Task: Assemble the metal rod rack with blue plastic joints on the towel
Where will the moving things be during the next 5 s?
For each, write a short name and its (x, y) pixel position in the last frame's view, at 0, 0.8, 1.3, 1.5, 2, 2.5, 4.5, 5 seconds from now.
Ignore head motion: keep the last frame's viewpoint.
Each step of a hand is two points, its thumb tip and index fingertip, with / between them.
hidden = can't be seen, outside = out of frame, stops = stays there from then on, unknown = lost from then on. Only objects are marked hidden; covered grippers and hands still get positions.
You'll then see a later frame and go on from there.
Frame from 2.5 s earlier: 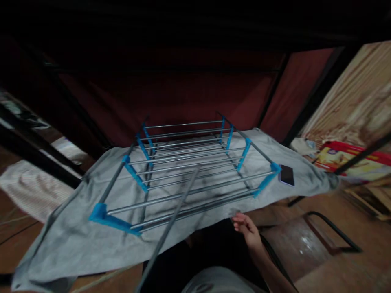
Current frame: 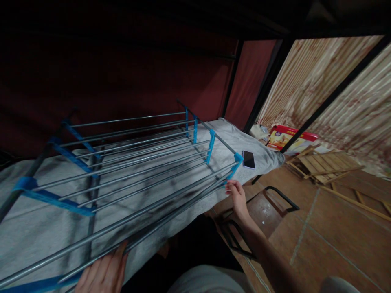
metal rod rack with blue joints: (137, 175) (141, 174) (150, 176) (148, 182) (146, 185) (150, 182) (157, 177) (158, 177)
gray metal rod: hidden (162, 216) (169, 216) (169, 214) (162, 224) (167, 219) stops
right hand: (231, 184)/(229, 183) (233, 178)/(230, 170) (234, 178)/(233, 172) (232, 183)/(234, 177) (162, 243)/(144, 237) (101, 264)/(81, 263) outside (45, 292)/outside

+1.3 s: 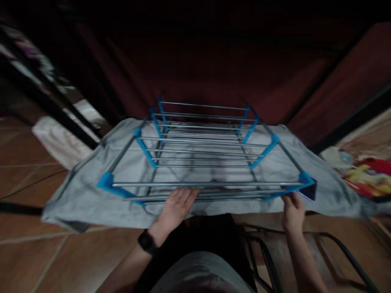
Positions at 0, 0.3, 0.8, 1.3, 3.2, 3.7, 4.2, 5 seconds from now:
gray metal rod: (205, 196) (203, 196) (200, 201) (204, 199) (203, 200) (204, 200) (203, 201) (197, 200)
left hand: (188, 200)/(196, 191) (190, 201)/(197, 192) (196, 204)/(199, 197) (198, 201)/(203, 189) (108, 187)/(126, 185) (109, 187)/(125, 189) unknown
right hand: (282, 195)/(282, 187) (277, 199)/(281, 194) (201, 215)/(189, 202) (158, 203)/(148, 195) (128, 200)/(117, 201) (129, 200)/(117, 194) (128, 202)/(124, 191) (157, 194)/(148, 187)

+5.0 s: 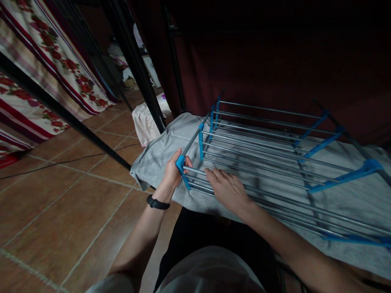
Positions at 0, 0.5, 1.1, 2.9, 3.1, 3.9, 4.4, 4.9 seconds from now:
metal rod rack with blue joints: (258, 163) (259, 164) (259, 162) (256, 157) (251, 157) stops
gray metal rod: (250, 200) (251, 202) (254, 201) (236, 190) (232, 192) (229, 189) stops
left hand: (182, 150)/(190, 167) (183, 153)/(189, 168) (168, 149)/(184, 154) unknown
right hand: (213, 180)/(205, 172) (212, 180)/(208, 176) (229, 187)/(226, 171) outside outside outside outside outside

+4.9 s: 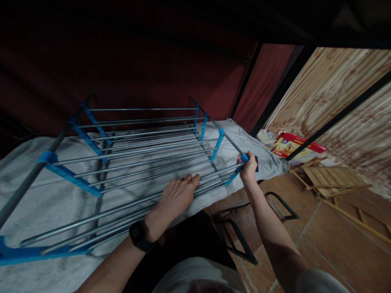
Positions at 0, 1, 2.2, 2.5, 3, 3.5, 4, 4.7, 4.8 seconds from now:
metal rod rack with blue joints: (156, 164) (158, 169) (167, 167) (167, 167) (166, 166) (159, 164) (155, 164) (153, 161) (154, 161)
gray metal rod: (152, 209) (169, 207) (173, 203) (173, 203) (171, 203) (166, 198) (154, 211) stops
left hand: (196, 185)/(199, 181) (151, 215)/(155, 201) outside/(28, 246) outside/(25, 248) outside/(25, 248) outside (155, 192)/(157, 175) (232, 167)/(235, 165) (232, 166)/(235, 164)
right hand: (251, 150)/(241, 157) (244, 165)/(243, 152) (120, 220)/(129, 216) (116, 222)/(127, 217) (111, 222)/(123, 217) (113, 219)/(114, 213) (153, 212)/(144, 201) (243, 164)/(245, 155) (242, 165)/(245, 155)

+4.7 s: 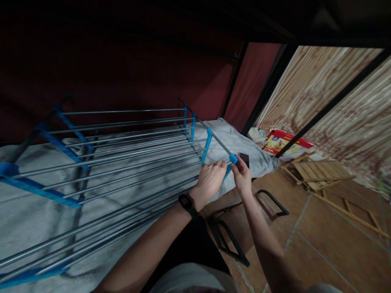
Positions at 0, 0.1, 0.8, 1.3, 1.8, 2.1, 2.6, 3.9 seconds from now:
left hand: (221, 169)/(223, 166) (220, 169)/(224, 166) (221, 170)/(224, 168) (220, 170)/(223, 168) (219, 171)/(223, 169) (219, 171)/(222, 169) (219, 172)/(223, 169) (207, 178)/(207, 176)

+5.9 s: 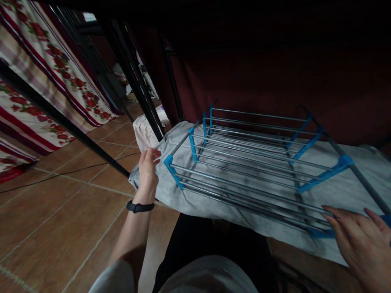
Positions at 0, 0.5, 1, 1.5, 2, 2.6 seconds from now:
left hand: (152, 150)/(160, 152) (173, 152)/(179, 162) (177, 156)/(179, 163) (177, 155)/(178, 164) (177, 155)/(181, 165) (177, 156)/(182, 166)
right hand: (327, 227)/(323, 211) (331, 226)/(327, 208) (315, 222)/(314, 204) (257, 197)/(244, 184) (260, 198)/(246, 186) (263, 199)/(247, 185)

